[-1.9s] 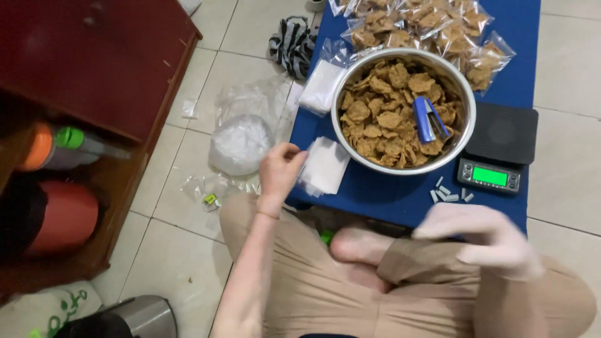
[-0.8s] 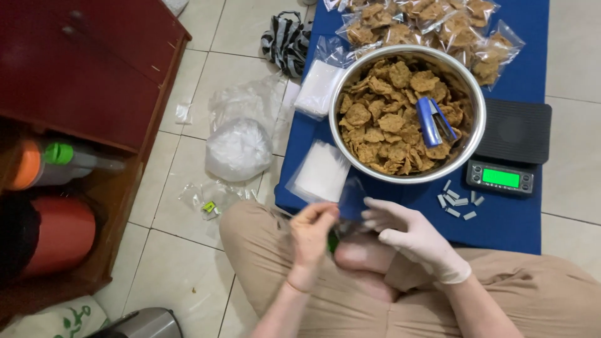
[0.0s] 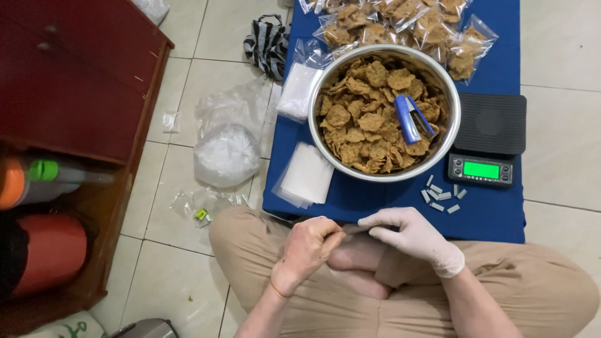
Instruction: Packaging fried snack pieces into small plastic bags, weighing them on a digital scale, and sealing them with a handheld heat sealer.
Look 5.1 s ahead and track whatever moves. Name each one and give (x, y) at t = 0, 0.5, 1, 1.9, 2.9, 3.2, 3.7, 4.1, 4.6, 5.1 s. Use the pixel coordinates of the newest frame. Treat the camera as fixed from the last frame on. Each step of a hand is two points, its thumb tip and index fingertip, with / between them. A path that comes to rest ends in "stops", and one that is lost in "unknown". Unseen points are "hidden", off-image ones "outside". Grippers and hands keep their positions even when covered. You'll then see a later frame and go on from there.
small clear plastic bag: (349, 238) (354, 217) (351, 230) (332, 232) (347, 187) (344, 191) (342, 210) (341, 214) (334, 210) (357, 206)
fried snack piece: hidden hidden hidden hidden (356, 174) (352, 180) (345, 204) (335, 213) (327, 209) (351, 203)
left hand: (341, 232)/(341, 235) (342, 231)/(342, 232) (354, 232)/(363, 238) (328, 232)/(328, 235) (346, 183)/(345, 188) (352, 186)/(347, 192) (346, 215)/(332, 195) (338, 215)/(339, 210) (331, 213)/(332, 206) (351, 212)/(354, 200)
right hand: (373, 231)/(358, 225) (374, 227)/(374, 219) (358, 240)/(358, 227) (378, 169)/(373, 161) (362, 175)/(354, 167) (362, 181)/(355, 175) (358, 203)/(350, 199) (357, 193)/(346, 187) (379, 127)/(381, 134) (383, 187)/(376, 180)

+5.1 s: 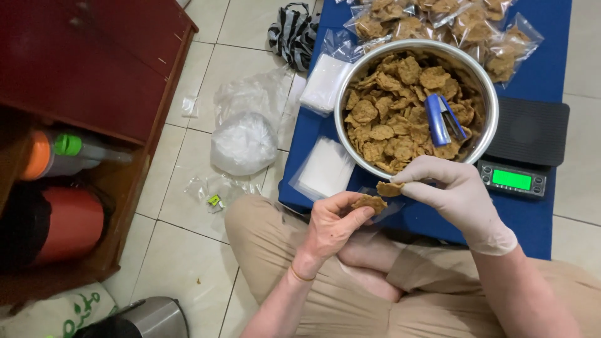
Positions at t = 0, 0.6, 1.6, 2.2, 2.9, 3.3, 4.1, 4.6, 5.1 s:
small clear plastic bag: (376, 207) (371, 221) (352, 219) (358, 219) (358, 214) (367, 199) (369, 208) (363, 208) (359, 202)
fried snack piece: (389, 189) (377, 212) hidden hidden hidden hidden hidden hidden hidden
fried snack piece: hidden hidden hidden hidden (386, 153) (389, 179) (373, 198) (362, 204) hidden
left hand: (369, 213)/(372, 201) (375, 218)/(373, 206) (355, 227)/(351, 210) (357, 226)/(353, 209) (355, 222)/(353, 205) (367, 210)/(364, 192) (380, 226)/(376, 201) (374, 218)/(367, 203) (359, 216)/(356, 196)
right hand: (405, 190)/(398, 183) (389, 217)/(378, 209) (364, 140)/(370, 145) (414, 128)/(420, 130) (397, 154)/(389, 148) (407, 186)/(400, 173) (387, 196)/(380, 193) (375, 202)/(369, 201) (402, 134)/(391, 129)

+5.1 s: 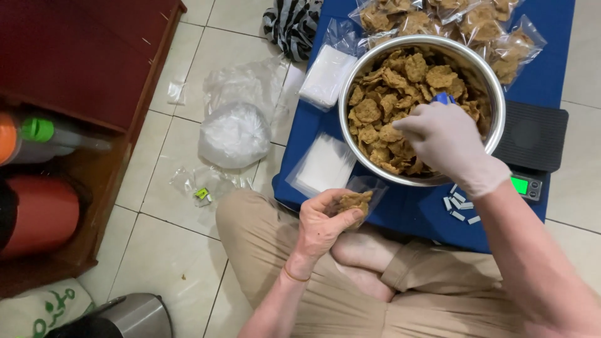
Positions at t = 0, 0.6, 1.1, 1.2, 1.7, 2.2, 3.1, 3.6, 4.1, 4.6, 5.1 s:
small clear plastic bag: (360, 201) (363, 200) (377, 207) (377, 207) (372, 207) (379, 210) (436, 197) (568, 136) (548, 139) stops
fried snack piece: hidden (400, 151) (394, 199) (392, 202) (376, 206) (381, 208) hidden hidden hidden hidden hidden
left hand: (359, 216)/(357, 195) (362, 218)/(360, 195) (380, 221)/(377, 197) (381, 220)/(378, 196) (383, 222)/(376, 195) (375, 228)/(373, 206) (383, 231)/(371, 192) (404, 254)/(402, 245) (401, 254)/(397, 244) (401, 257)/(392, 240) (399, 254)/(386, 238)
right hand: (407, 133)/(396, 127) (408, 156)/(404, 138) (413, 198)/(404, 187) (411, 201)/(398, 192) (392, 207)/(385, 200) (397, 203)/(389, 194) (482, 201)/(477, 186) outside (585, 151)/(585, 144) outside outside

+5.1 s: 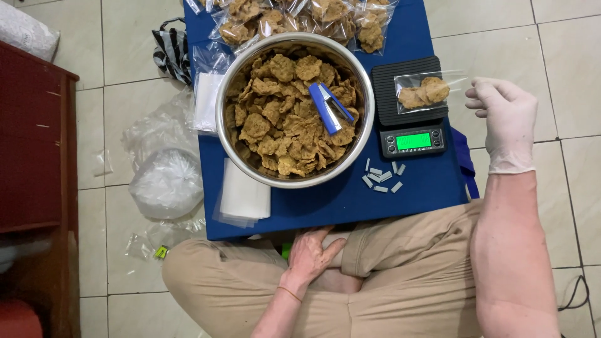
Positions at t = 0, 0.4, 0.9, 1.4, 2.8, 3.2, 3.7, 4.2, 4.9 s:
small clear plastic bag: (425, 92) (425, 92) (448, 97) (381, 209) (323, 205) (300, 204) (292, 216) (281, 220) (276, 221)
left hand: (343, 243)/(332, 230) (342, 244)/(333, 231) (342, 247)/(337, 236) (363, 236)/(359, 206) (314, 236)/(307, 221) (290, 226)/(281, 218) (295, 232)/(287, 218) (283, 239)/(275, 224) (280, 238)/(272, 224)
right hand: (481, 87)/(474, 83) (464, 94)/(464, 84) (477, 103)/(478, 96) (418, 214)/(408, 201) (313, 171)/(308, 168) (281, 192)/(264, 176) (287, 127)/(284, 125) (288, 123)/(295, 125) (284, 118)/(293, 122)

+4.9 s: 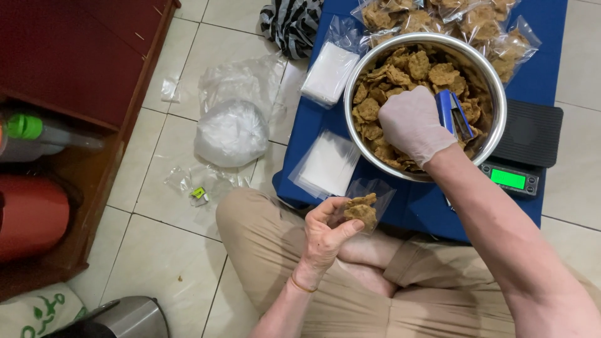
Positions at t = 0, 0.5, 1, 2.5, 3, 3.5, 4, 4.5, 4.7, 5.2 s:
small clear plastic bag: (363, 207) (365, 204) (372, 198) (384, 202) (395, 196) (408, 208) (407, 206) (407, 213) (407, 212) (397, 210)
small fried snack fragment: hidden (388, 130) (387, 184) hidden hidden hidden hidden hidden hidden hidden
left hand: (369, 223)/(360, 208) (369, 220)/(360, 202) (370, 218)/(365, 196) (385, 211)/(373, 188) (384, 185)/(382, 177) (400, 188)/(396, 181) (394, 193)/(398, 187) (387, 201)/(393, 199) (381, 204)/(391, 199) (385, 200)/(386, 187)
right hand: (391, 115)/(397, 122) (398, 130)/(397, 134) (401, 183)/(399, 187) (414, 210)/(407, 171) (405, 190)/(406, 187) (417, 190)/(421, 179) (424, 195)/(422, 180) (425, 198)/(423, 190) (435, 194)/(423, 189) (416, 198)/(404, 183)

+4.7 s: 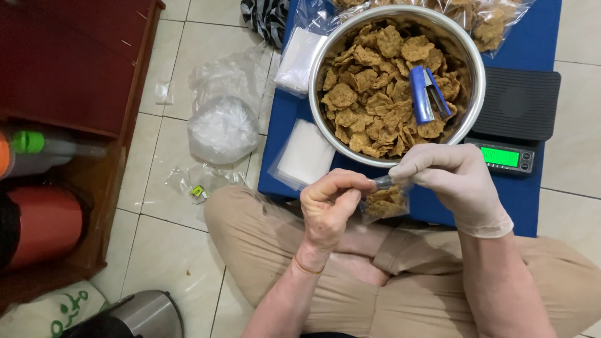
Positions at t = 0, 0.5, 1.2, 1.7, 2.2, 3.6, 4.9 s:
small clear plastic bag: (385, 199) (377, 197) (379, 193) (388, 199) (390, 195) (394, 196) (417, 192)
left hand: (359, 193)/(367, 187) (364, 188)/(362, 175) (357, 182)/(360, 173) (367, 193)/(373, 186) (366, 192)/(372, 187) (373, 188)/(382, 167) (400, 173)/(407, 175)
right hand: (414, 179)/(402, 174) (399, 183)/(386, 168) (400, 177)/(394, 165) (413, 181)/(402, 174) (410, 179)/(406, 160) (416, 181)/(414, 168) (429, 176)/(433, 161)

